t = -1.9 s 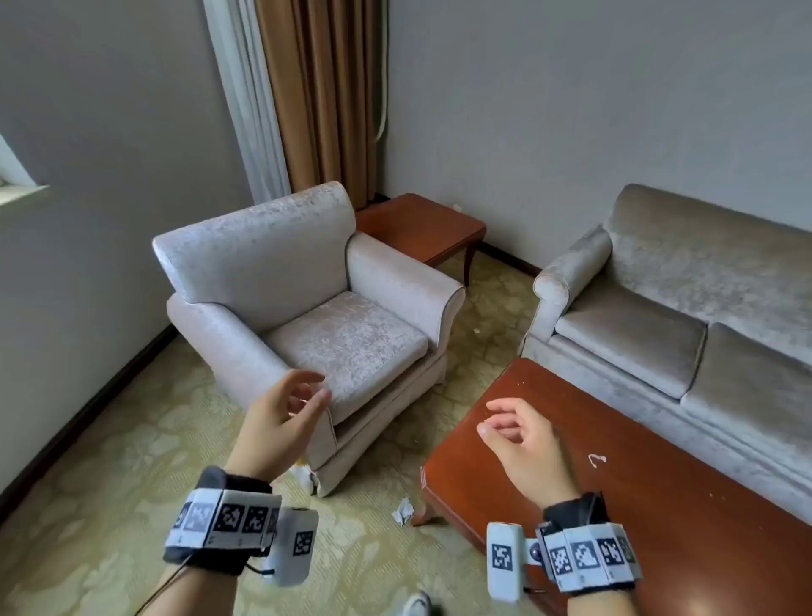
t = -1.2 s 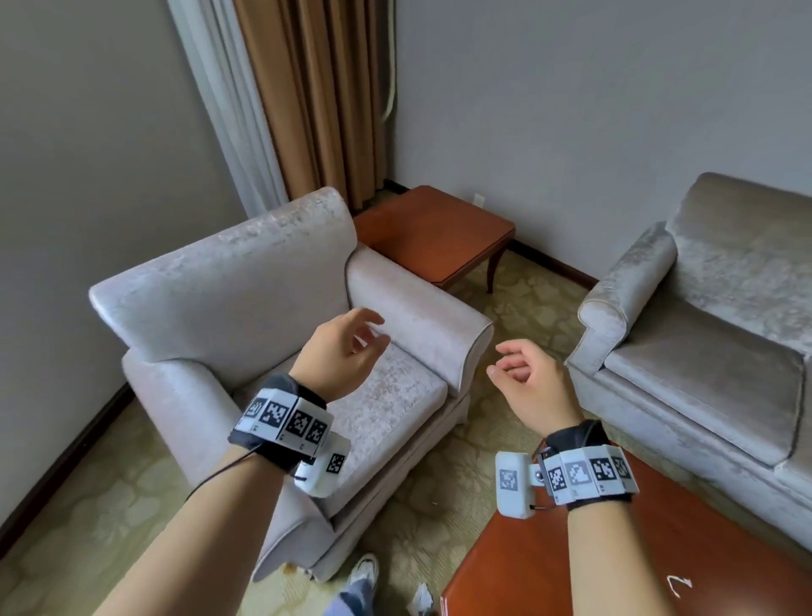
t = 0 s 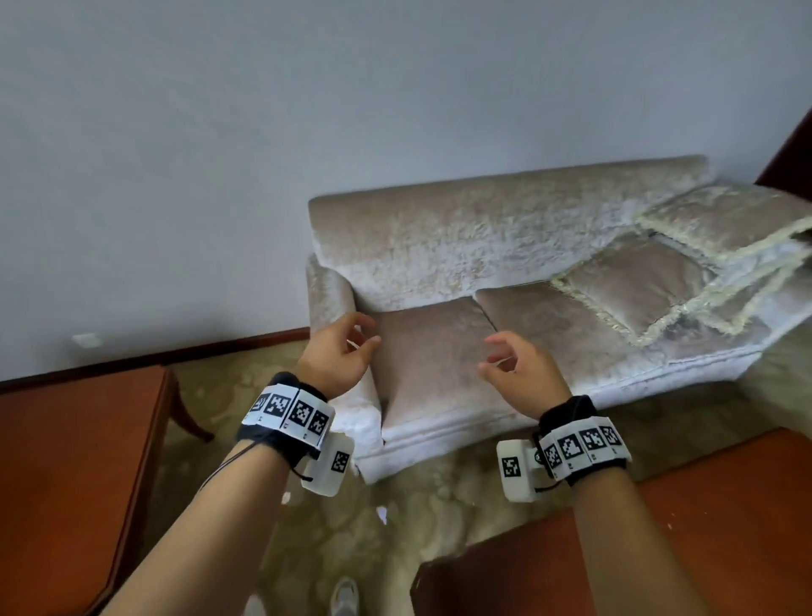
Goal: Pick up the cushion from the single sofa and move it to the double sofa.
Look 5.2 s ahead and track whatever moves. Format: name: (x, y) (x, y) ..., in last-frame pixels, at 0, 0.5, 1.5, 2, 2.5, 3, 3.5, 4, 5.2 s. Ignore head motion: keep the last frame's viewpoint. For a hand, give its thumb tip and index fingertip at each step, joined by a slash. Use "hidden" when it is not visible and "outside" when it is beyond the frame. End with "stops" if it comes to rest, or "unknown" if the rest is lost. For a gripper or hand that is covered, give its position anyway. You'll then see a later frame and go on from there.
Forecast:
fringed beige velvet cushion: (637, 283) (637, 283) (637, 283) (637, 283) (637, 283) (637, 283) (633, 282) (636, 276) (556, 209)
left hand: (379, 337)/(374, 327) (441, 231)/(441, 227) (659, 227)/(661, 224) (683, 204)/(682, 202) (655, 229)/(652, 227) (599, 266)/(597, 258) (598, 280)/(604, 262) (610, 273)/(608, 257) (552, 232)/(507, 202)
right hand: (482, 365)/(483, 345) (500, 263)/(507, 252) (724, 263)/(736, 256) (755, 230)/(763, 226) (724, 254)/(725, 250) (662, 295)/(680, 283) (646, 307)/(672, 292) (650, 303)/(669, 290) (575, 217)/(555, 190)

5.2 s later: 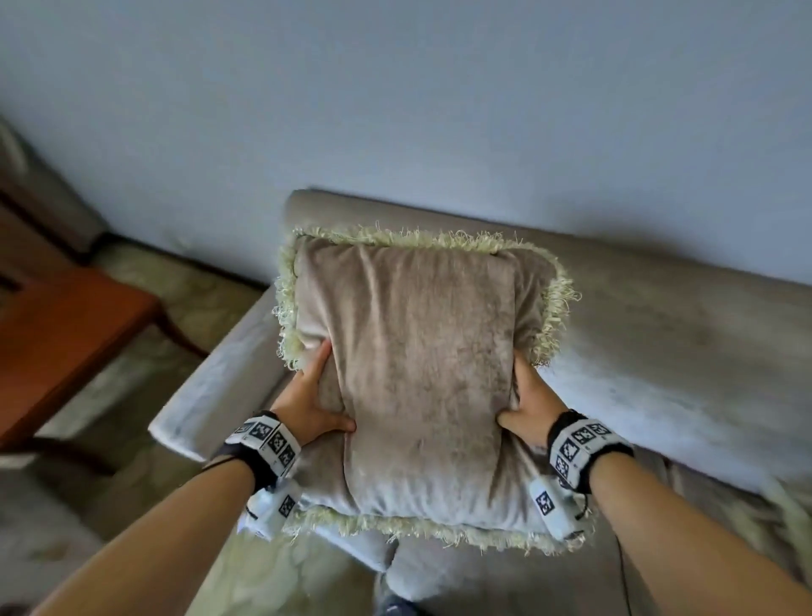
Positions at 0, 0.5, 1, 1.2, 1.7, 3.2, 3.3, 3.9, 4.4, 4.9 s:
fringed beige velvet cushion: (425, 387) (97, 448) outside outside outside outside outside outside outside outside
left hand: (361, 428)/(330, 331) (44, 534)/outside outside outside outside outside outside outside outside outside
right hand: (493, 415)/(497, 341) (214, 406)/(158, 355) outside outside outside outside outside outside outside outside

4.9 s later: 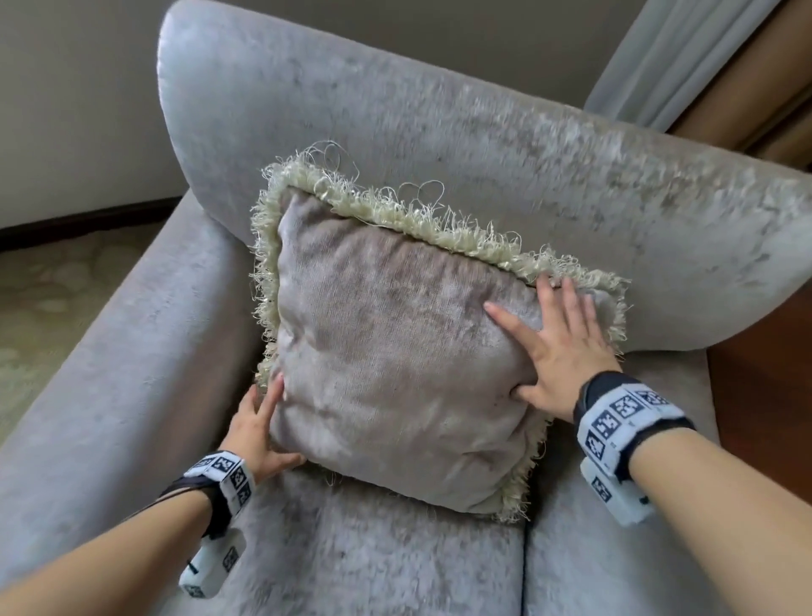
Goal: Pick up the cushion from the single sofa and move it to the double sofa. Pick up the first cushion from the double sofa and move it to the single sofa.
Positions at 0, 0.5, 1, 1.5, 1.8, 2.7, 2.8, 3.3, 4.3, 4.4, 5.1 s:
fringed beige velvet cushion: (416, 349) (401, 351) (437, 331) (456, 319) (441, 337) (461, 322) (472, 291) (439, 306) (490, 365) stops
left hand: (309, 459)/(277, 372) (327, 452)/(300, 366) (294, 428)/(301, 333) (275, 361)/(328, 276) (280, 375)/(325, 292) (265, 352)/(317, 287) (263, 339)/(310, 273) (275, 370)/(299, 286) (294, 353)/(328, 273) (309, 341)/(345, 246) unknown
right hand: (512, 389)/(493, 297) (499, 377)/(476, 303) (560, 433)/(561, 331) (545, 430)/(581, 354) (531, 442)/(557, 376) (585, 442)/(582, 375) (596, 435)/(599, 367) (540, 429)/(557, 370) (727, 455)/(732, 391) outside unknown

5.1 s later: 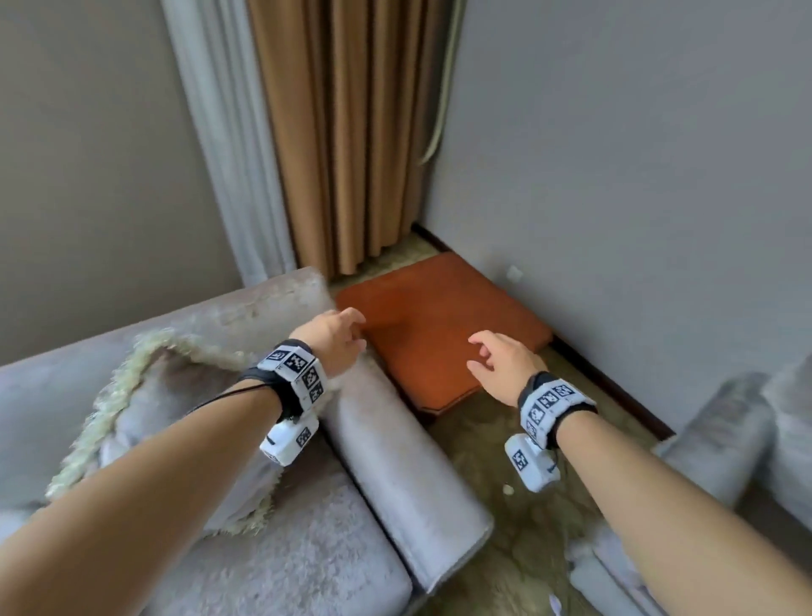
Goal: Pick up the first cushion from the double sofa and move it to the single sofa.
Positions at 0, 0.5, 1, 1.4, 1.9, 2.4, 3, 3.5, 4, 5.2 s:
left hand: (362, 340)/(362, 320) (705, 386)/(708, 369) outside outside unknown
right hand: (467, 363)/(467, 344) outside outside outside unknown

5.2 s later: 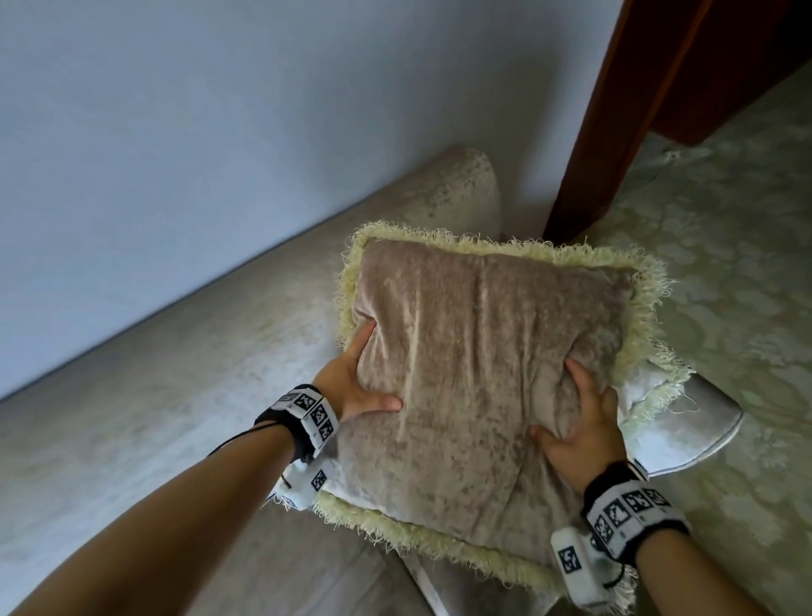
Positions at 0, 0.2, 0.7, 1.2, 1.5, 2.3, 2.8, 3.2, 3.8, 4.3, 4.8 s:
fringed beige velvet cushion: (476, 394) (422, 418) outside outside hidden hidden hidden outside outside outside outside
left hand: (409, 403)/(375, 316) (340, 442)/(300, 328) outside unknown
right hand: (534, 427)/(564, 359) (493, 449)/(522, 373) (265, 562)/(259, 452) outside unknown

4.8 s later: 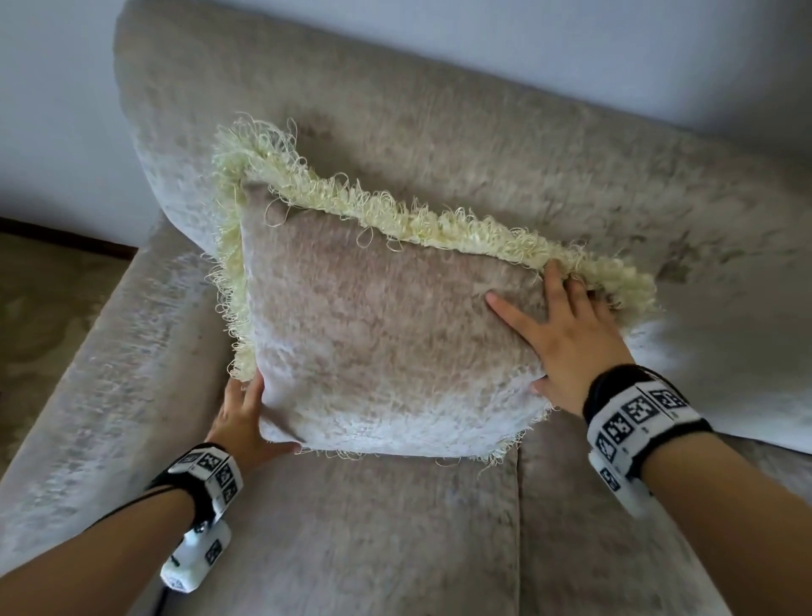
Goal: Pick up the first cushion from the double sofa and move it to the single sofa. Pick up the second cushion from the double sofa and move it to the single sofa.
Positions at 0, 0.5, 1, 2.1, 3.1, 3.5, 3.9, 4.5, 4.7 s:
fringed beige velvet cushion: (406, 330) (396, 317) (431, 274) (410, 285) (405, 283) (407, 296) stops
left hand: (304, 457)/(261, 371) (316, 439)/(282, 359) (240, 367)/(257, 277) (250, 361)/(258, 278) (253, 391)/(273, 304) (299, 411)/(310, 316) outside unknown
right hand: (531, 381)/(496, 289) (515, 383)/(494, 295) (571, 424)/(600, 331) (513, 431)/(543, 355) (545, 418)/(558, 342) (617, 468)/(636, 391) outside unknown

